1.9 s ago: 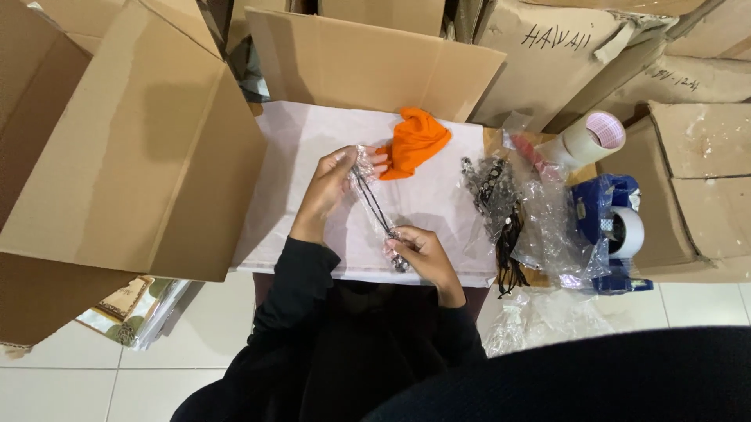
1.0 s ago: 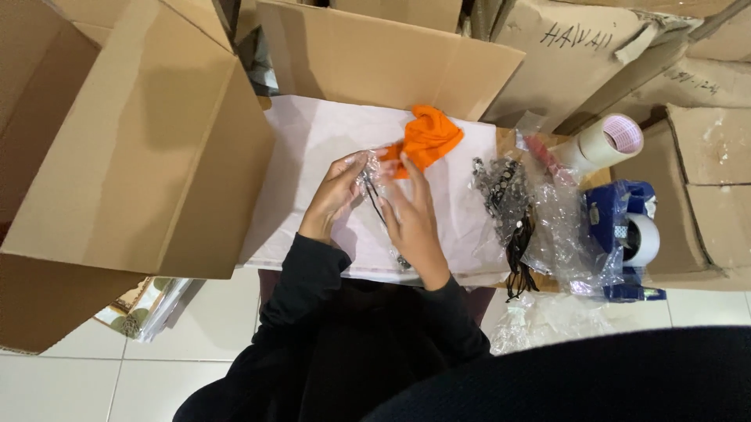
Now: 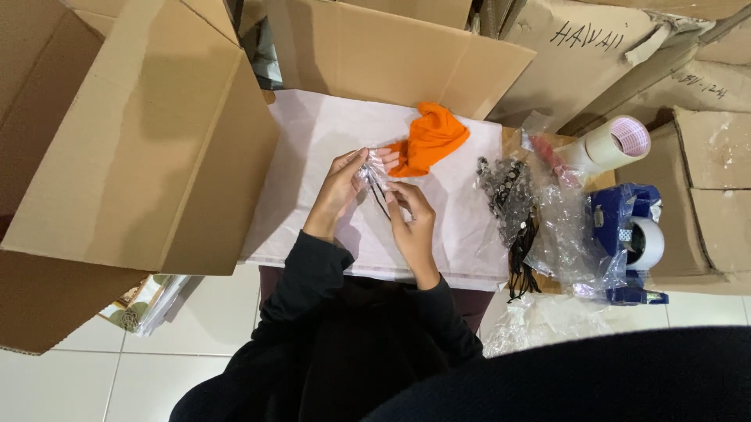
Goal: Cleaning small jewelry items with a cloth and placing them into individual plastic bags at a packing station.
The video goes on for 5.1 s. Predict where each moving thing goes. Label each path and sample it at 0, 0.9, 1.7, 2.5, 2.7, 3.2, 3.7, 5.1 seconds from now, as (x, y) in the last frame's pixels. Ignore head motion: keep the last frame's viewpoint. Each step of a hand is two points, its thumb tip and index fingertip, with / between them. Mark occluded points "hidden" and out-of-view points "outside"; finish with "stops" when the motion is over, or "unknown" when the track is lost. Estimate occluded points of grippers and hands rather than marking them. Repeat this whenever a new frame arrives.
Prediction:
black cord necklace in clear plastic bag: (383, 205) (384, 203) (352, 226) (372, 218) (375, 216) (384, 213) (387, 206) (388, 204)
left hand: (374, 144)/(386, 145) (363, 181)/(370, 163) (317, 205)/(310, 189) (344, 191)/(339, 178) (348, 190)/(344, 175) (360, 182)/(357, 167) (365, 175)/(364, 160) (369, 172)/(365, 156)
right hand: (390, 195)/(388, 181) (384, 196)/(385, 174) (664, 230)/(662, 220) (657, 218)/(651, 232) (671, 232)/(654, 245) (682, 274)/(691, 269) (672, 292)/(663, 305) (653, 298)/(651, 313)

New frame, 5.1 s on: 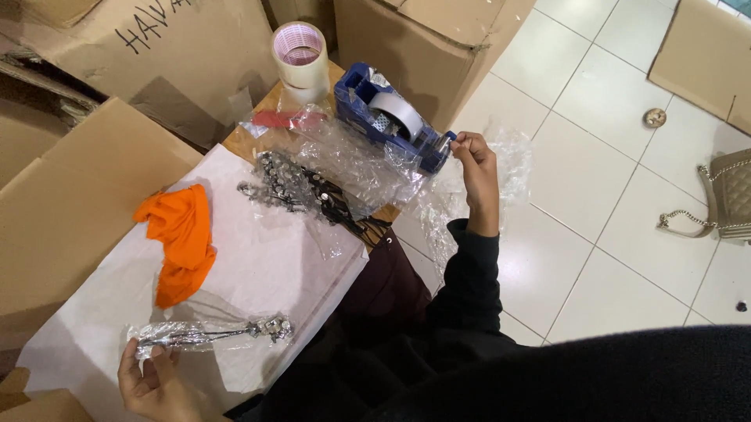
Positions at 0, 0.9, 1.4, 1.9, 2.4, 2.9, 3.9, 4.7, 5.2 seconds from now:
left hand: (155, 347)/(134, 342) (153, 349)/(133, 341) (153, 350)/(133, 343) (154, 348)/(132, 344) (154, 348)/(132, 343) (153, 348)/(132, 344) (153, 348)/(133, 345) (150, 350)/(131, 343) (149, 345)/(117, 331)
right hand: (454, 146)/(463, 160) (449, 144)/(456, 157) (448, 144)/(457, 157) (450, 145)/(455, 158) (450, 143)/(457, 157) (448, 146)/(456, 160) (451, 154)/(457, 162) (485, 156)/(477, 154) (307, 254)/(310, 243)

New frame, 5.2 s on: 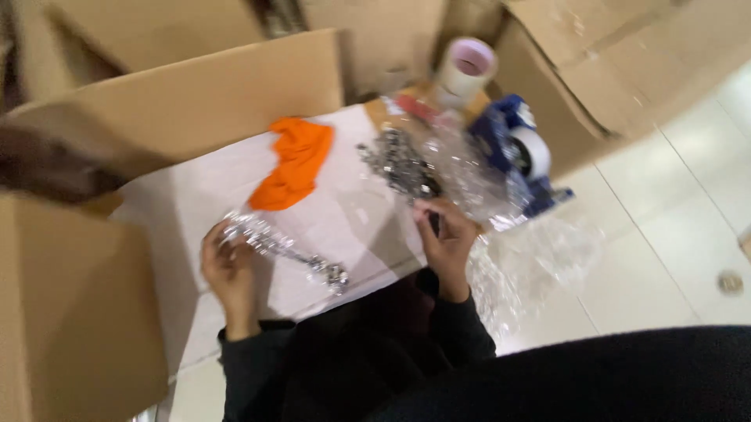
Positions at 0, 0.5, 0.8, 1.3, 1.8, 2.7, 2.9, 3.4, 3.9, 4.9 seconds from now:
black cord necklace in clear plastic bag: (287, 252) (318, 244) (314, 245) (306, 248) (297, 253) (299, 255) (300, 256) (278, 248) (295, 212) (174, 251)
left hand: (240, 246)/(225, 222) (272, 227)/(258, 201) (267, 227)/(254, 203) (255, 233)/(239, 208) (238, 244)/(222, 222) (258, 253)/(226, 229) (254, 256)/(224, 232) (225, 251)/(189, 243) (296, 261)/(279, 230) (189, 294)/(173, 278)
right hand: (411, 213)/(418, 204) (298, 231)/(300, 220) (292, 225)/(291, 220) (278, 232)/(279, 234) (263, 241)/(265, 236) (253, 238)/(250, 216) (267, 245)/(260, 214) (279, 266)/(275, 250) (286, 234)/(291, 230) (284, 236)/(283, 231)

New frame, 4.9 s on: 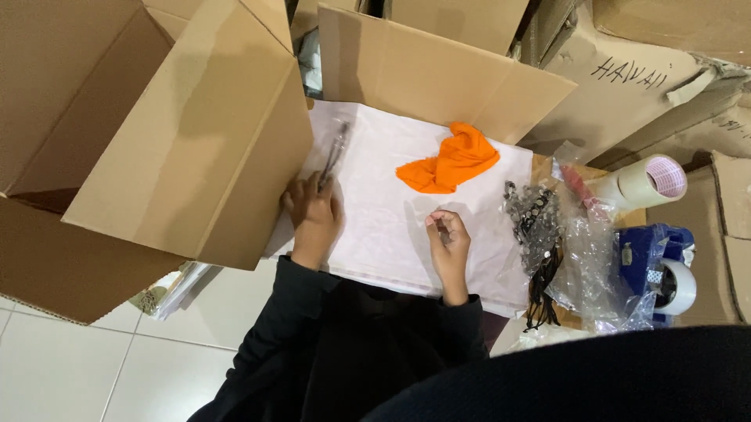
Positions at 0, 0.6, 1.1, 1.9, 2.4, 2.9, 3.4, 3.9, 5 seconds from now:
black cord necklace with metal beads: hidden hidden (576, 264) (621, 273) (532, 253) (452, 241) (443, 234) (437, 233) (425, 230)
left hand: (333, 199)/(333, 179) (355, 197)/(340, 180) (357, 192)/(345, 180) (515, 311)/(530, 284) (517, 281)/(534, 257) (437, 215)/(446, 214) (452, 230)/(459, 210) (446, 218)/(448, 213) (443, 222)/(445, 223)
right hand: (429, 219)/(433, 216) (495, 243)/(500, 239) (580, 263)/(589, 258) (646, 283)/(642, 275) (544, 251)/(546, 242) (488, 221)/(489, 216) (452, 221)/(453, 207) (444, 217)/(447, 208) (445, 220)/(444, 211)

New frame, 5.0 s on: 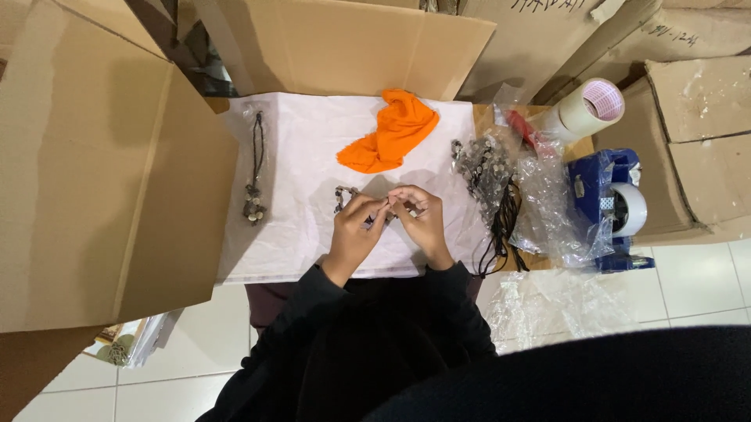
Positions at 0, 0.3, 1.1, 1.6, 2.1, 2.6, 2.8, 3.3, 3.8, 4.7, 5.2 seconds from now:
black cord necklace with metal beads: (373, 217) (383, 219) (358, 237) (369, 223) stops
orange cloth: (393, 131) (393, 131) (398, 119) (384, 137) (379, 139) (371, 141) (390, 139) (385, 142) (351, 142) (364, 149) (366, 147)
left hand: (387, 205)/(389, 206) (376, 199)/(377, 194) (340, 176)/(339, 161) (361, 147)/(360, 135) (365, 150)/(361, 138) (364, 153)/(356, 141) (362, 151)/(353, 140) (362, 153)/(357, 144) (351, 153)/(345, 140) (356, 154)/(352, 144) (357, 155)/(351, 146)
right hand: (393, 200)/(389, 191) (404, 191)/(399, 184) (377, 154)/(383, 133) (393, 123)/(391, 125) (394, 126)/(388, 120) (382, 129)/(377, 129) (405, 116)/(400, 113) (403, 120)/(393, 119) (359, 149)/(355, 141) (363, 139)/(358, 139) (361, 142)/(361, 137)

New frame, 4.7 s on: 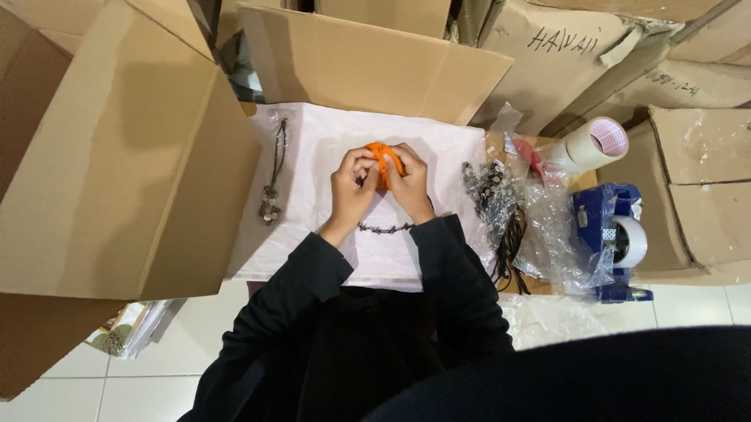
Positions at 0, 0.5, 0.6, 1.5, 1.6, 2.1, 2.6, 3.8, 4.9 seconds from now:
right hand: (384, 153)/(380, 152) (382, 155)/(382, 150) (384, 154)/(381, 152) (392, 154)/(386, 146) (398, 152)/(392, 143) (387, 156)/(383, 151) (407, 146)/(401, 143) (378, 159)/(375, 152) (384, 164)/(384, 141)

